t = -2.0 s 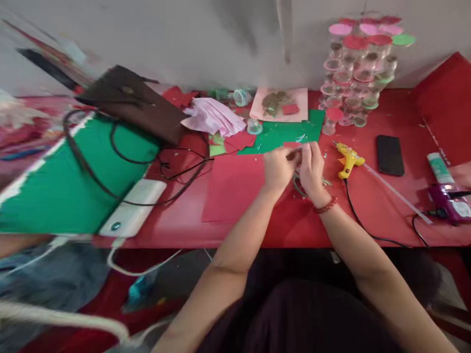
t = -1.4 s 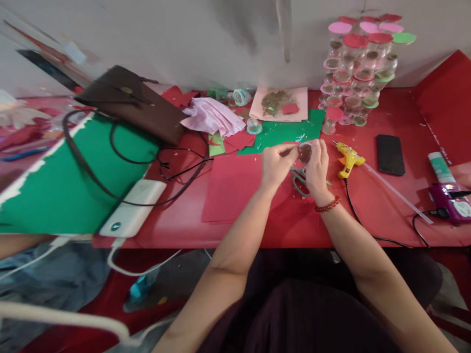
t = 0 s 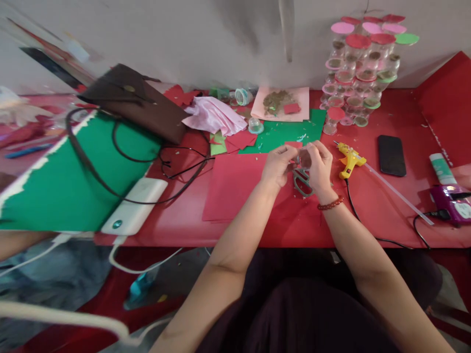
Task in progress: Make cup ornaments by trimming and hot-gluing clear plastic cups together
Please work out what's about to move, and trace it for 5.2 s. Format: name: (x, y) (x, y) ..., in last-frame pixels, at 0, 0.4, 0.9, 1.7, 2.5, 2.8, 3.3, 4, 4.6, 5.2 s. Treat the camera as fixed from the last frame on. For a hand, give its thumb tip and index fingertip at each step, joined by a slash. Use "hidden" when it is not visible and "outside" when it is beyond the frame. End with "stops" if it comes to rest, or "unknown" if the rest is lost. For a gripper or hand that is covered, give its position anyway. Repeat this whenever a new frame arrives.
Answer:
small clear plastic cup: (304, 158) (304, 159) (304, 160) (304, 160) (316, 152) (314, 148) (306, 146) (306, 146) (310, 148) (309, 152)
left hand: (301, 150)/(290, 157) (299, 152)/(289, 157) (301, 153)/(290, 158) (301, 152)/(288, 158) (295, 151)/(297, 146) (298, 142)/(299, 151) (302, 145)/(298, 147) (299, 144)/(299, 143) (302, 148)/(300, 149) (303, 152)/(302, 156)
right hand: (308, 139)/(307, 157) (308, 140)/(306, 159) (308, 141)/(307, 159) (307, 142)/(307, 160) (326, 136)/(316, 144) (326, 135)/(317, 139) (319, 137)/(311, 134) (317, 134)/(309, 134) (320, 135)/(311, 137) (319, 132)/(308, 147)

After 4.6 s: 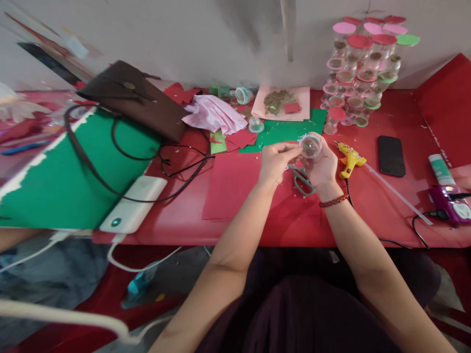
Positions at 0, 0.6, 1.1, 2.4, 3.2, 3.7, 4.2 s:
small clear plastic cup: (311, 147) (309, 152) (308, 154) (307, 158) (309, 155) stops
left hand: (303, 147)/(300, 148) (303, 151)/(303, 156) (299, 157)/(301, 161) (281, 144)/(289, 146) (301, 156)/(302, 159) (300, 153)/(302, 157) (303, 155)/(303, 160)
right hand: (320, 134)/(311, 136) (320, 132)/(308, 146) (313, 135)/(307, 151) (309, 136)/(303, 153) (312, 134)/(306, 152) (314, 135)/(307, 151) (315, 133)/(310, 153)

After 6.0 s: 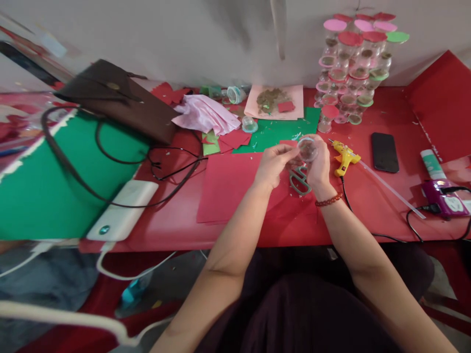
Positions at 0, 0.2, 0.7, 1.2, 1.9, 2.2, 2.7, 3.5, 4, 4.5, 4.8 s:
small clear plastic cup: (307, 150) (307, 150) (310, 156) (306, 151) (300, 145) (271, 143) (244, 147) (270, 145) (268, 150) stops
scissors with gray-green handles: (297, 176) (297, 176) (297, 176) (297, 176) (297, 176) (293, 173) (292, 168) (290, 150) (287, 155) stops
left hand: (301, 148)/(298, 153) (303, 147)/(298, 152) (305, 152)/(303, 153) (298, 152)/(299, 154) (301, 142)/(305, 138) (281, 139)/(277, 138) (251, 152)/(244, 142) (276, 150)/(271, 140) (273, 158)/(271, 148) (272, 159)/(270, 149) (271, 158)/(267, 148)
right hand: (317, 132)/(301, 141) (319, 135)/(304, 143) (322, 137)/(310, 148) unknown

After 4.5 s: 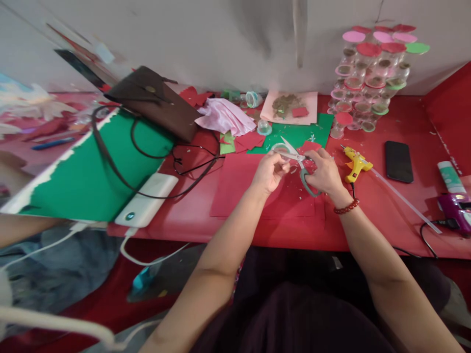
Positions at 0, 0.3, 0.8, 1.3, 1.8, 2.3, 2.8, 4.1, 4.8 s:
scissors with gray-green handles: (300, 159) (300, 157) (308, 153) (301, 159) (313, 150) (301, 157) (314, 149) (303, 159) (304, 159)
right hand: (306, 171)/(302, 159) (305, 171)/(302, 158) (312, 168)/(310, 155) (307, 172)/(303, 159) (315, 165)/(313, 153) (307, 173)/(303, 159) (315, 164)/(313, 152) (312, 170)/(308, 158) (310, 172)/(305, 159)

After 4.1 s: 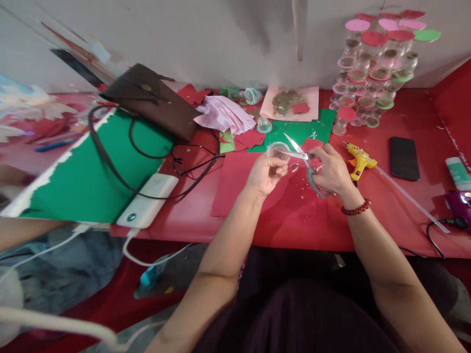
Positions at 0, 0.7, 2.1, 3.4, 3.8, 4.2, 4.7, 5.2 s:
small clear plastic cup: (278, 154) (276, 153) (299, 161) (276, 144) (271, 141) (274, 145) (273, 144) (270, 141)
scissors with gray-green handles: (305, 158) (305, 157) (311, 159) (310, 158) (309, 147) (300, 152) (301, 152) (306, 149)
left hand: (287, 165)/(283, 155) (284, 162)/(281, 152) (313, 172)/(305, 155) (273, 139)/(277, 136) (280, 148)/(271, 132) (287, 151)/(276, 136) (285, 152)/(274, 132) (281, 147)/(271, 125)
right hand: (314, 169)/(309, 156) (312, 170)/(307, 157) (305, 160)/(311, 170) (312, 171)/(319, 161) (300, 166)/(305, 149) (303, 167)/(302, 151) (307, 167)/(302, 151) (307, 163)/(307, 150)

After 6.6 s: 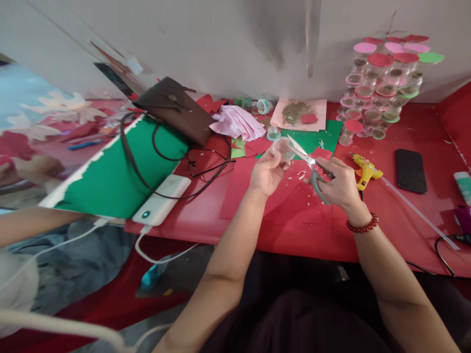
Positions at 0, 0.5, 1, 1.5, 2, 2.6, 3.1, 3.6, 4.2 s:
small clear plastic cup: (284, 150) (284, 150) (286, 151) (285, 150) (285, 152) (288, 161) (286, 157) stops
left hand: (285, 150)/(284, 136) (288, 152)/(286, 143) (290, 154)/(286, 143) (288, 153)/(287, 143) (290, 160)/(287, 139) (291, 169)/(290, 156) (292, 166)/(290, 148) (290, 167)/(288, 154) (289, 166)/(285, 152)
right hand: (309, 174)/(311, 161) (311, 174)/(312, 161) (314, 173)/(314, 158) (308, 174)/(310, 167) (307, 177)/(313, 163) (322, 171)/(320, 160) (314, 179)/(310, 168) stops

